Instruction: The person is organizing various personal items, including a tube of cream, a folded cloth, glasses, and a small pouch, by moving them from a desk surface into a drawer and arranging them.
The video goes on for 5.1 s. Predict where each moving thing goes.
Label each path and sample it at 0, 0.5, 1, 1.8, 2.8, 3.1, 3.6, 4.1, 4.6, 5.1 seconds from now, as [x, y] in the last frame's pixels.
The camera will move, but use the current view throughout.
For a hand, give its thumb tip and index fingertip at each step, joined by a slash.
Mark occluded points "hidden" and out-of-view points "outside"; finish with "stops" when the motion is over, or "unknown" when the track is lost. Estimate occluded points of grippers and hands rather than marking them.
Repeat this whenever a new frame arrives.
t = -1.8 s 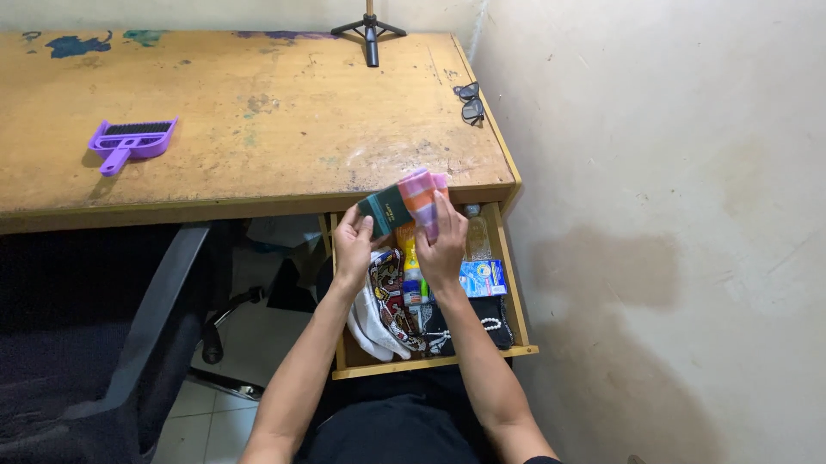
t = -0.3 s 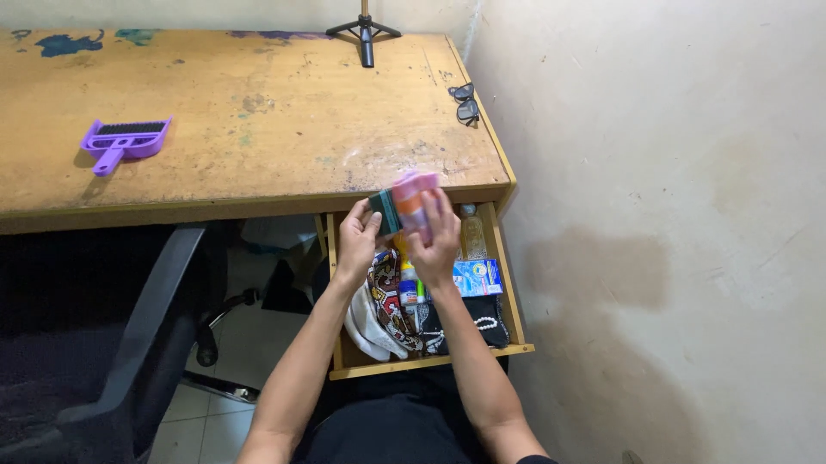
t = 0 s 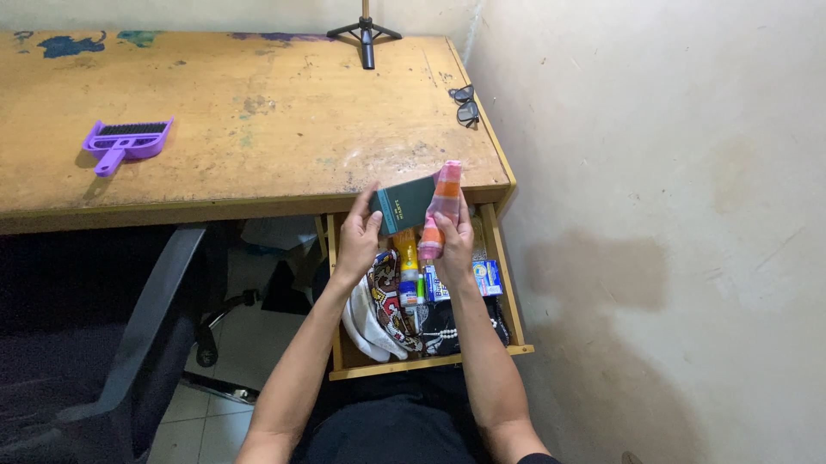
dark green box: [407, 204] [404, 203] [399, 219] [401, 227] [386, 195] [406, 226] [381, 196] [396, 225] [395, 212] [394, 208]
pink and orange plaid cloth: [441, 208] [440, 207] [422, 188] [412, 192] [394, 223] [423, 191] [396, 223] [413, 208] [442, 218] [439, 219]
left hand: [376, 212]/[377, 180] [412, 231]/[414, 196] [393, 216]/[410, 200] [397, 214]/[418, 205] [368, 206]/[389, 203] [394, 219]/[412, 210] [361, 207]/[371, 198] [396, 226]/[392, 192] [388, 222]/[367, 187] [388, 225]/[363, 187]
right hand: [434, 214]/[456, 187] [436, 214]/[449, 186] [422, 200]/[441, 163] [410, 213]/[421, 181] [403, 249]/[400, 219] [429, 217]/[432, 180] [408, 245]/[402, 220] [419, 227]/[420, 197] [441, 226]/[451, 194] [440, 226]/[449, 193]

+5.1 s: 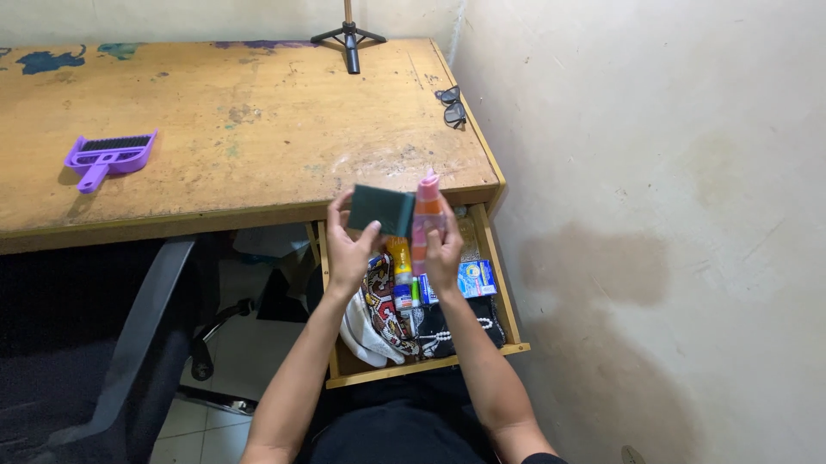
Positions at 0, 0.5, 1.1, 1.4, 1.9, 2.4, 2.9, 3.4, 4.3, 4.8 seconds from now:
dark green box: [382, 210] [390, 219] [399, 231] [393, 225] [401, 224] [396, 219] [379, 196] [352, 183] [347, 190] [371, 198]
pink and orange plaid cloth: [427, 219] [417, 216] [427, 228] [424, 233] [412, 189] [403, 178] [396, 179] [386, 195] [393, 126] [418, 146]
left hand: [376, 227]/[350, 190] [388, 227]/[390, 217] [397, 227]/[406, 223] [375, 216]/[391, 221] [393, 225]/[399, 213] [390, 220]/[396, 208] [380, 220]/[378, 203] [328, 187]/[337, 195] [329, 200]/[323, 195] [352, 206]/[345, 203]
right hand: [429, 226]/[436, 192] [427, 235]/[422, 202] [409, 236]/[426, 218] [416, 231]/[421, 222] [408, 205]/[420, 185] [407, 198]/[407, 171] [405, 201]/[401, 169] [397, 215]/[383, 190] [399, 137]/[398, 119] [407, 190]/[405, 183]

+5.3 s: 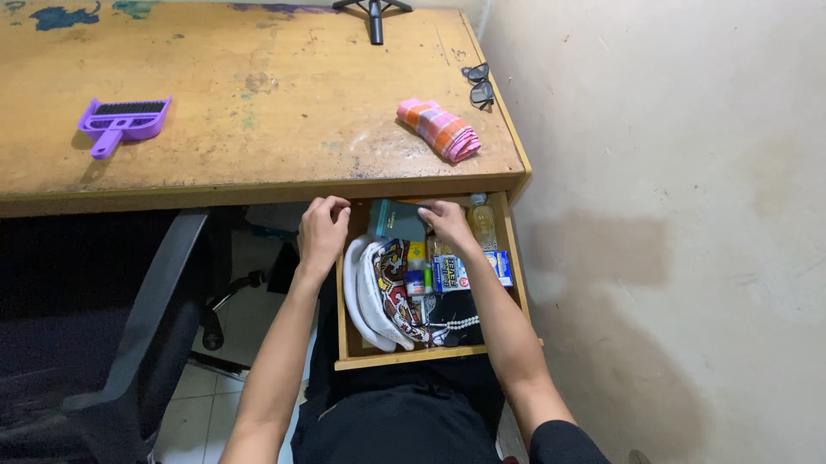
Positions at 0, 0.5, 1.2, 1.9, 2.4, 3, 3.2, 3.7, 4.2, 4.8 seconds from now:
dark green box: [398, 220] [377, 213] [370, 213] [380, 203] stops
pink and orange plaid cloth: [439, 130] [439, 130] [439, 130] [439, 130] [439, 130] [439, 130] [439, 130] [439, 130] [439, 130] [446, 103]
black-framed glasses: [479, 85] [479, 85] [479, 85] [479, 85] [479, 85] [483, 77] [467, 67] [420, 85] [393, 90] [379, 111]
left hand: [347, 210]/[348, 207] [333, 224]/[331, 216] [334, 224]/[332, 216] [384, 158]/[392, 152] [405, 111]/[405, 96] [413, 114]/[426, 96] [409, 109]/[414, 96] [394, 96]/[368, 75] [396, 97]/[388, 81] [386, 113]/[387, 100]
right hand: [419, 210]/[420, 205] [392, 202]/[394, 210] [392, 210]/[392, 207] [469, 169]/[459, 163] [493, 96]/[501, 90] [498, 94]/[498, 89] [490, 91]/[491, 82] [450, 92]/[452, 75] [429, 104]/[427, 90] [447, 123]/[451, 94]

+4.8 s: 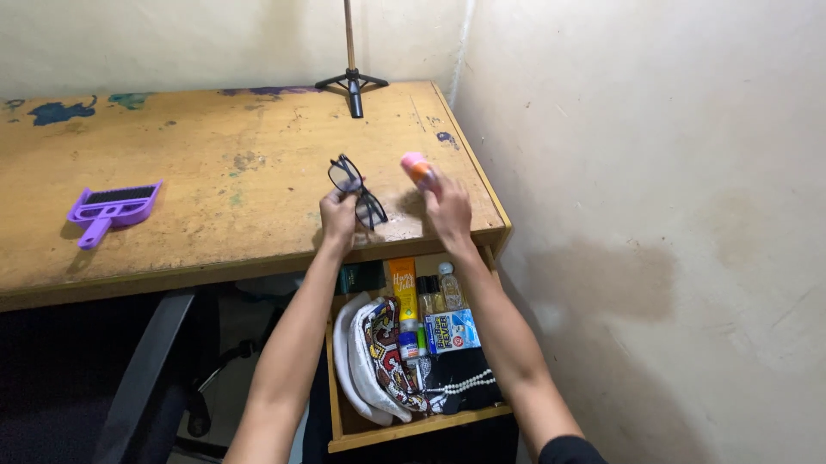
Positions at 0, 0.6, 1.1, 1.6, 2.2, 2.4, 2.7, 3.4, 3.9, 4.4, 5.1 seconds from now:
pink and orange plaid cloth: [422, 175] [400, 232] [381, 253] [371, 273] [392, 235] [400, 233] [387, 237] [379, 268] [415, 226] [399, 236] [406, 258]
black-framed glasses: [356, 192] [385, 252] [366, 232] [357, 229] [387, 257] [389, 267] [380, 245] [372, 230] [396, 272] [388, 260] [385, 241]
left hand: [364, 190]/[365, 178] [390, 242]/[394, 227] [375, 234]/[376, 223] [363, 221]/[363, 216] [391, 241]/[392, 234] [398, 251]/[402, 249] [387, 237]/[391, 231] [379, 221]/[377, 220] [407, 255]/[407, 252] [391, 249]/[397, 241] [387, 234]/[384, 230]
right hand: [425, 193]/[426, 167] [402, 251]/[404, 220] [391, 269]/[383, 251] [384, 296]/[371, 282] [403, 253]/[394, 236] [407, 249]/[402, 231] [396, 255]/[387, 237] [388, 285]/[381, 269] [425, 245]/[417, 229] [409, 255]/[401, 240] [415, 278]/[408, 261]

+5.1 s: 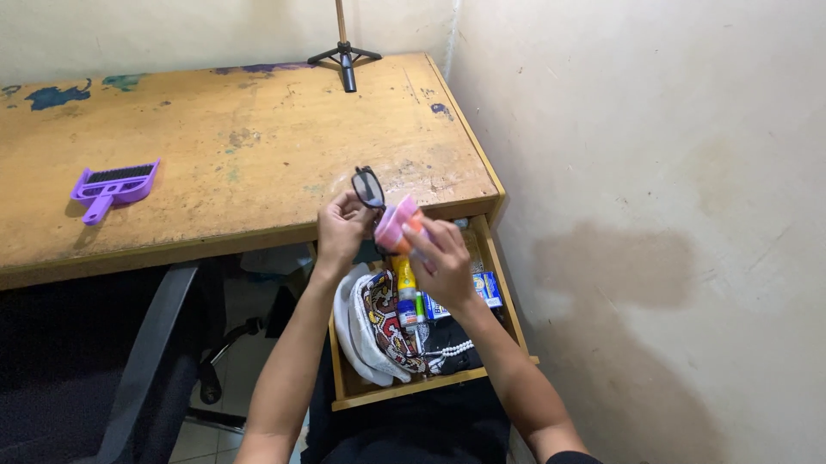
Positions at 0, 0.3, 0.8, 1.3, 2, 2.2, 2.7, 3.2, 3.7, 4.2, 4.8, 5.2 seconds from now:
pink and orange plaid cloth: [400, 227] [402, 228] [383, 243] [398, 206] [423, 213] [426, 209] [413, 249] [406, 198] [388, 223] [401, 149] [424, 169] [424, 169]
black-framed glasses: [377, 208] [385, 219] [368, 201] [392, 235] [393, 227] [395, 228] [357, 212] [397, 242] [371, 208] [370, 213] [405, 217] [451, 250]
left hand: [381, 204]/[377, 201] [390, 212]/[389, 213] [375, 196]/[373, 191] [394, 218]/[392, 215] [396, 227]/[390, 219] [398, 227]/[390, 220] [368, 209]/[365, 195] [408, 229]/[409, 223] [378, 208]/[378, 190] [374, 214]/[364, 194] [413, 221]/[395, 205] [426, 266]/[419, 228]
right hand: [410, 248]/[402, 230] [411, 246]/[403, 230] [393, 262]/[384, 247] [403, 225]/[403, 201] [425, 235]/[415, 218] [425, 228]/[419, 213] [410, 257]/[413, 229] [409, 219]/[410, 197] [390, 239]/[388, 220] [404, 162]/[406, 143] [418, 244]/[422, 211] [469, 272]/[466, 243]

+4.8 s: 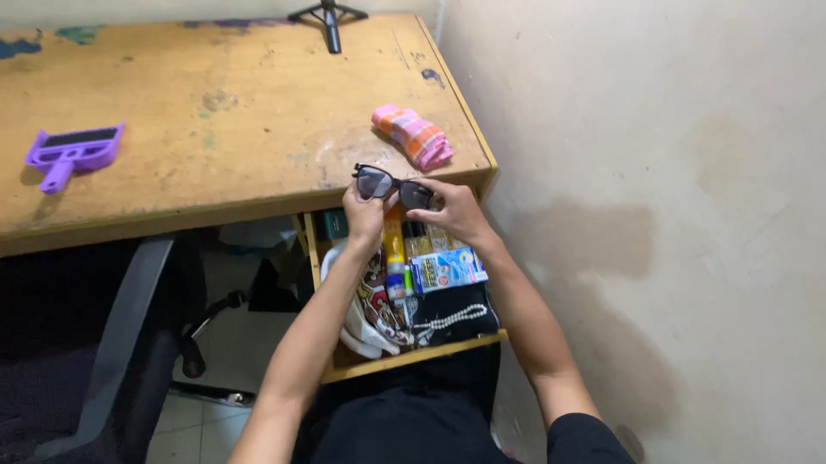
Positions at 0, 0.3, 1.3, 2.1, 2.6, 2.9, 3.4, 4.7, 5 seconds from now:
black-framed glasses: [394, 188] [439, 225] [454, 297] stops
left hand: [402, 192]/[383, 175] [415, 239]/[407, 199] [422, 310]/[420, 304] [427, 306]/[426, 307] [435, 300]/[436, 299] [439, 290]/[438, 277] [362, 305]/[334, 263] [323, 342]/[311, 303] [311, 333]/[298, 292]
right hand: [407, 217]/[411, 182] [458, 245]/[456, 215] [475, 317]/[474, 289] [479, 314]/[476, 286] [481, 316]/[477, 288] [469, 299]/[477, 272] [476, 289]/[492, 251] [526, 300]/[510, 279] [524, 295]/[512, 272]

